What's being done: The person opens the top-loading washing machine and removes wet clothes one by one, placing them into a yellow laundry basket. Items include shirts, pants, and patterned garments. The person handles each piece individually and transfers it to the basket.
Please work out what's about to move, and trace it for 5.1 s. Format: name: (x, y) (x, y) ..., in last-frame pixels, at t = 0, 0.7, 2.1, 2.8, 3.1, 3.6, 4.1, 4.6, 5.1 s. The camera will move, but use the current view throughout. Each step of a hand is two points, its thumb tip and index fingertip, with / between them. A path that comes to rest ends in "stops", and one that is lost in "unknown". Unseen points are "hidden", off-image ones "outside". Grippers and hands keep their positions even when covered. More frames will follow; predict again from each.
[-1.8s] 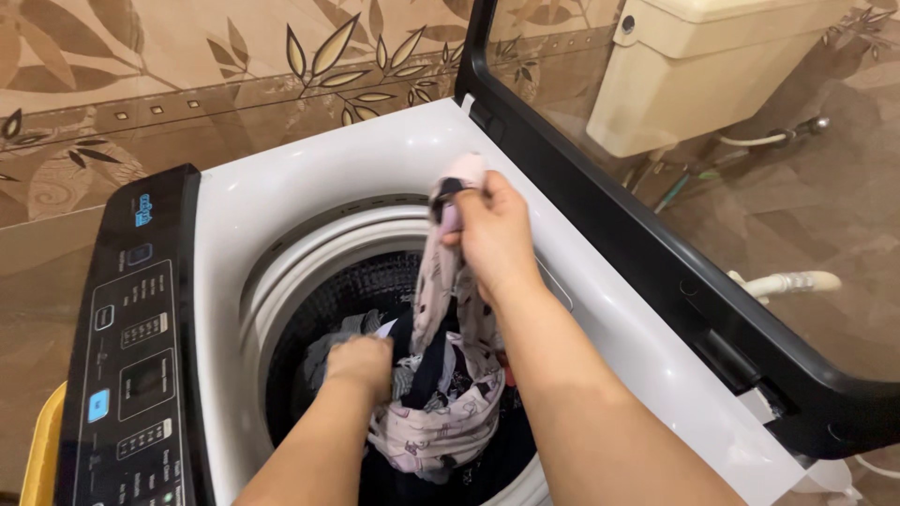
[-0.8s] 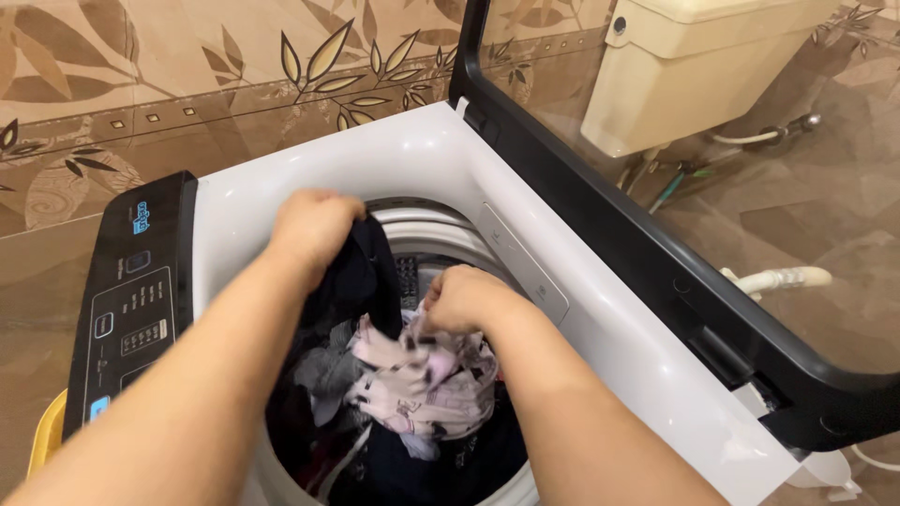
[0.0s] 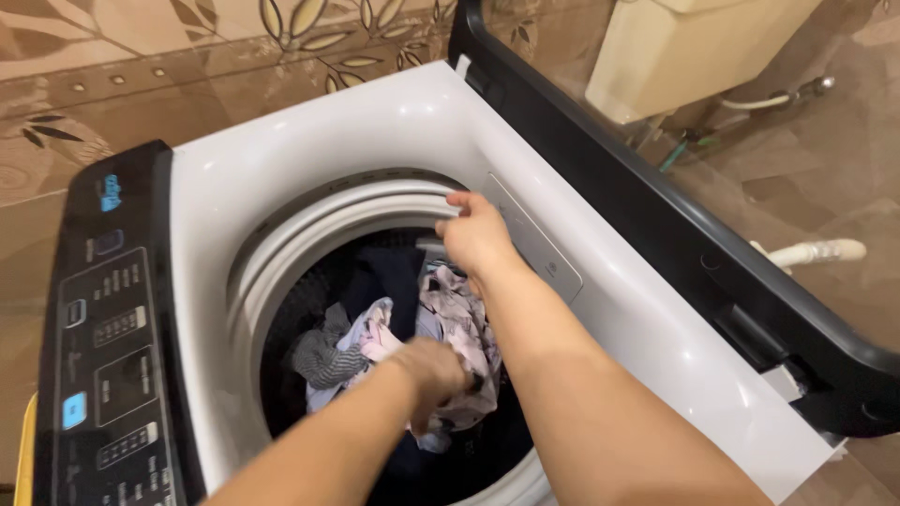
pink printed garment: (457, 344) (380, 259) (204, 142) (269, 371) (266, 377) (340, 316) (304, 317) (291, 351) (148, 359)
grey striped garment: (326, 358) (326, 358) hidden (368, 253) (345, 257) (378, 225) (480, 231) (414, 215) (373, 170)
left hand: (418, 420)/(443, 389) (371, 189)/(382, 174) outside (358, 262)/(356, 171) (367, 293)/(362, 233) (291, 193)/(273, 195) (179, 147)/(149, 140) (370, 252)/(381, 230) (382, 162)/(380, 130)
right hand: (438, 225)/(450, 198) (447, 284)/(456, 263) (350, 330)/(371, 293) (394, 264)/(398, 263) (378, 261)/(382, 248) (484, 222)/(474, 202) (635, 219)/(641, 201) (506, 212)/(504, 183) (398, 203)/(393, 190)

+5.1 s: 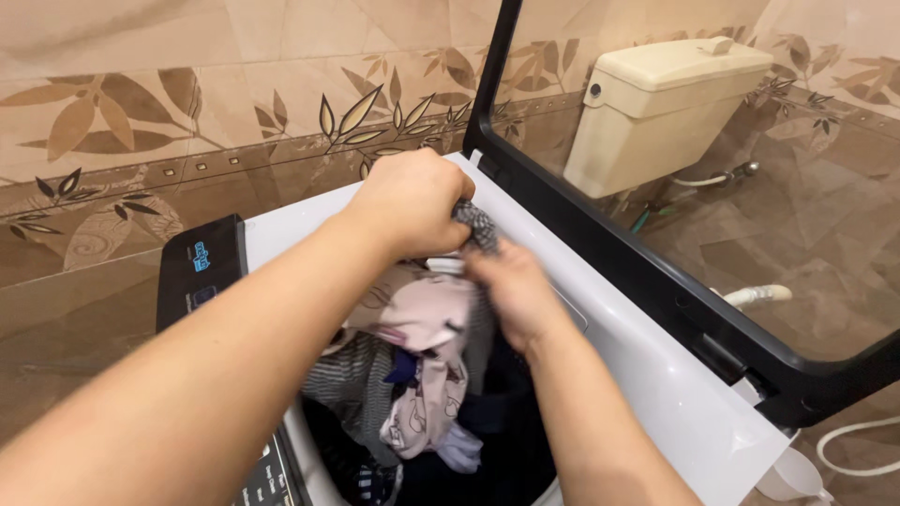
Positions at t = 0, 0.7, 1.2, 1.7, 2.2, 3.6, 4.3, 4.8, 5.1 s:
pink printed garment: (419, 344) (419, 344) (400, 355) (391, 408) (370, 417) stops
grey striped garment: (471, 239) (434, 231) (448, 222) (495, 217) (449, 215) (396, 290) (364, 263) (335, 275) (338, 276)
dark navy garment: (434, 260) (434, 260) (434, 260) (434, 260) (434, 260) (434, 260) (435, 283) (401, 289) (396, 290)
left hand: (457, 232)/(452, 211) (389, 248)/(376, 223) (429, 272)/(407, 202) (305, 370)/(313, 331) (453, 294)/(412, 264) (470, 339)/(428, 313) (407, 276)/(381, 294) (373, 251)/(354, 247) (379, 262)/(363, 272)
right hand: (462, 261)/(455, 252) (478, 256)/(478, 231) (437, 216)/(434, 199) (560, 95)/(538, 95) (442, 129)/(427, 128) (465, 250)/(465, 277) (466, 279)/(498, 264) (431, 360)/(449, 349) (452, 370)/(453, 347)

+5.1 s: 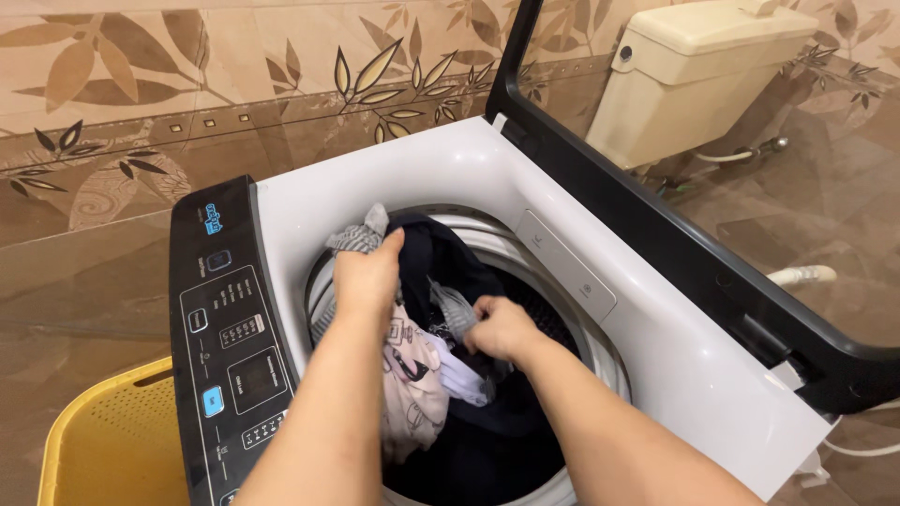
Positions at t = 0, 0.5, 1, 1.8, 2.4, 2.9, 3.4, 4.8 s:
grey striped garment: (359, 246) (423, 275) (343, 326) (394, 269) (494, 257) (451, 154) (479, 157) (454, 252)
dark navy garment: (439, 260) (404, 249) (404, 249) (404, 249) (404, 249) (404, 249) (398, 353) (453, 444)
left hand: (405, 233)/(385, 243) (406, 289)/(349, 254) (430, 322)/(452, 305) (376, 227)/(379, 209) (428, 229)/(413, 212) (439, 198)/(406, 121) (381, 263)/(374, 258) (398, 278)/(371, 243)
right hand: (472, 347)/(473, 323) (486, 298)/(481, 277) (496, 311)/(489, 291) (423, 324)/(422, 304) (509, 199)/(509, 175) (451, 148)/(447, 154) outside (515, 200)/(497, 195)

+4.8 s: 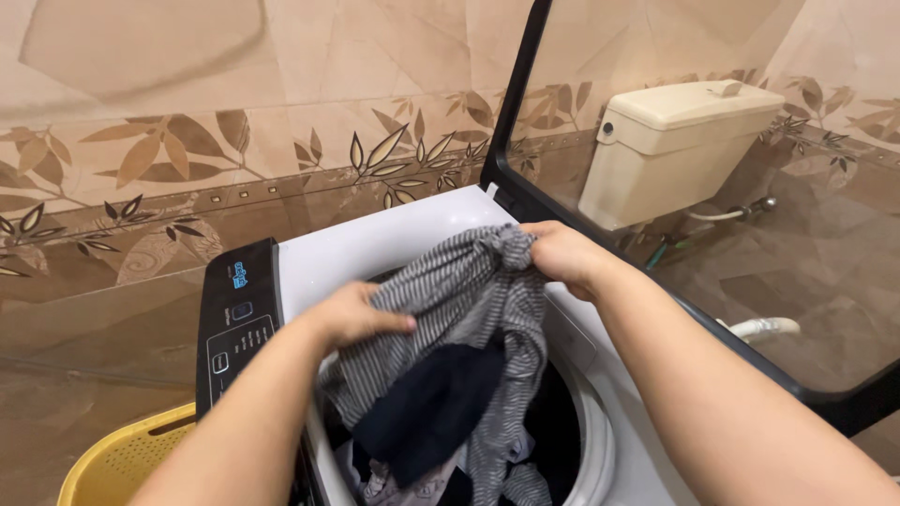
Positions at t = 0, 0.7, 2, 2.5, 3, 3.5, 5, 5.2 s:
grey striped garment: (457, 302) (464, 215) (452, 219) (400, 261) (346, 202) (233, 37) outside outside
left hand: (408, 325)/(385, 295) (437, 196)/(387, 146) (398, 89)/(393, 76) (441, 176)/(421, 137) (421, 329)/(313, 265) (243, 177)/(221, 174) outside outside
right hand: (507, 256)/(493, 252) (489, 185)/(482, 192) (474, 191)/(478, 175) (381, 194)/(389, 154) (304, 70)/outside outside outside outside

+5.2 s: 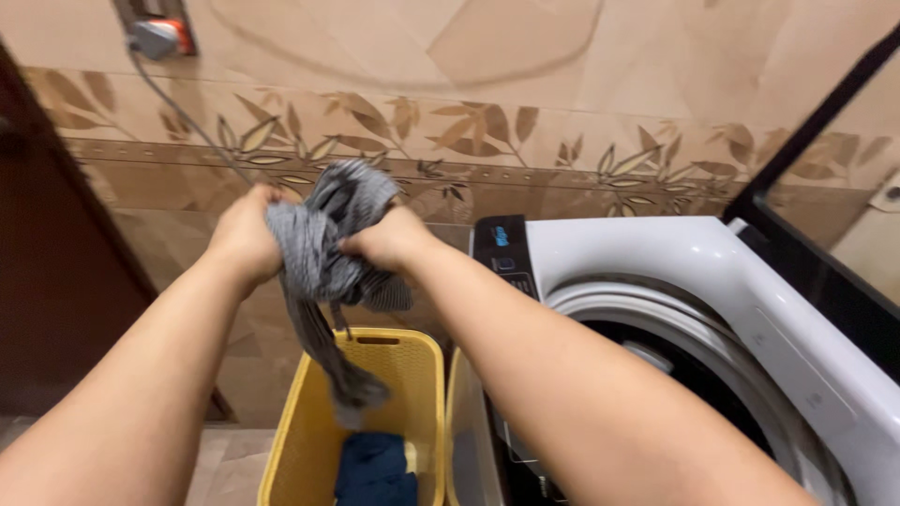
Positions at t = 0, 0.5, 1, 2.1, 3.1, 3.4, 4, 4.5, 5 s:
grey striped garment: (335, 253) (402, 476) hidden hidden hidden hidden hidden hidden hidden
black patterned garment: hidden hidden (614, 421) (593, 423) (723, 342) (741, 305) (757, 251) (747, 206) (740, 263)
pale lavender garment: (645, 459) (645, 459) (645, 459) (645, 459) (638, 430) (636, 444) stops
left hand: (291, 240)/(287, 210) (370, 284)/(358, 228) (506, 311)/(486, 260) (570, 323)/(554, 269) (577, 404)/(563, 384) (672, 348)/(654, 340) (766, 163)/(759, 170) (617, 195)/(596, 183) (741, 308)/(678, 282)
right hand: (343, 246)/(370, 221) (398, 286)/(405, 233) (548, 325)/(550, 279) (579, 403)/(577, 404) (764, 275)/(757, 282) (809, 221)/(806, 229) (692, 309)/(676, 290) (765, 206)/(756, 215) (712, 213)/(704, 191)

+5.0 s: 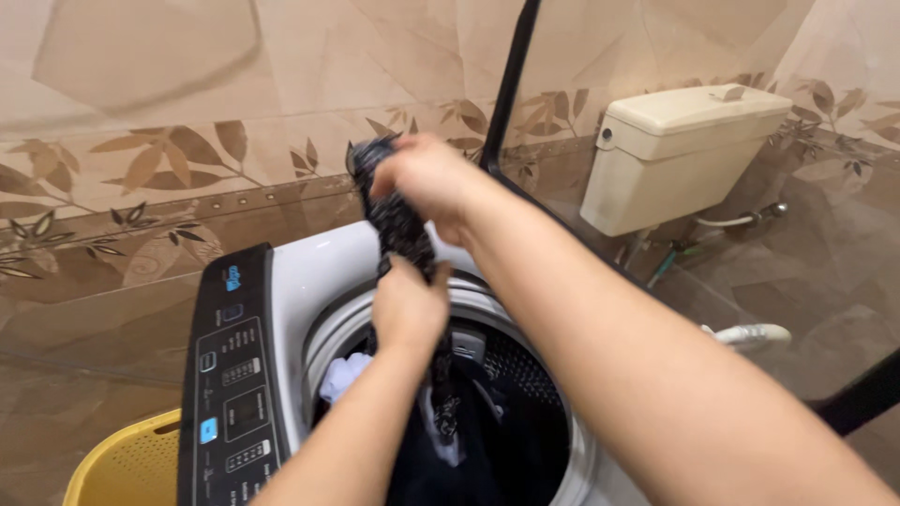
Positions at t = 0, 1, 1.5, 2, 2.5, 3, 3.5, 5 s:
dark navy garment: (471, 443) (430, 458) (421, 454) (429, 459) (408, 479) (408, 479) (408, 479) hidden
black patterned garment: (401, 232) (347, 330) (345, 321) (348, 328) (340, 328) (361, 277) (194, 215) outside
left hand: (453, 270)/(402, 259) (304, 288)/(280, 284) (310, 290)/(291, 290) (311, 290)/(295, 293) (295, 276)/(285, 267) (322, 148)/(308, 111) (123, 86)/outside outside
right hand: (382, 184)/(379, 161) (450, 388)/(459, 366) (396, 410)/(381, 376) (416, 413)/(413, 410) (407, 410)/(408, 338) (360, 245)/(398, 161) (166, 103)/(193, 36) outside

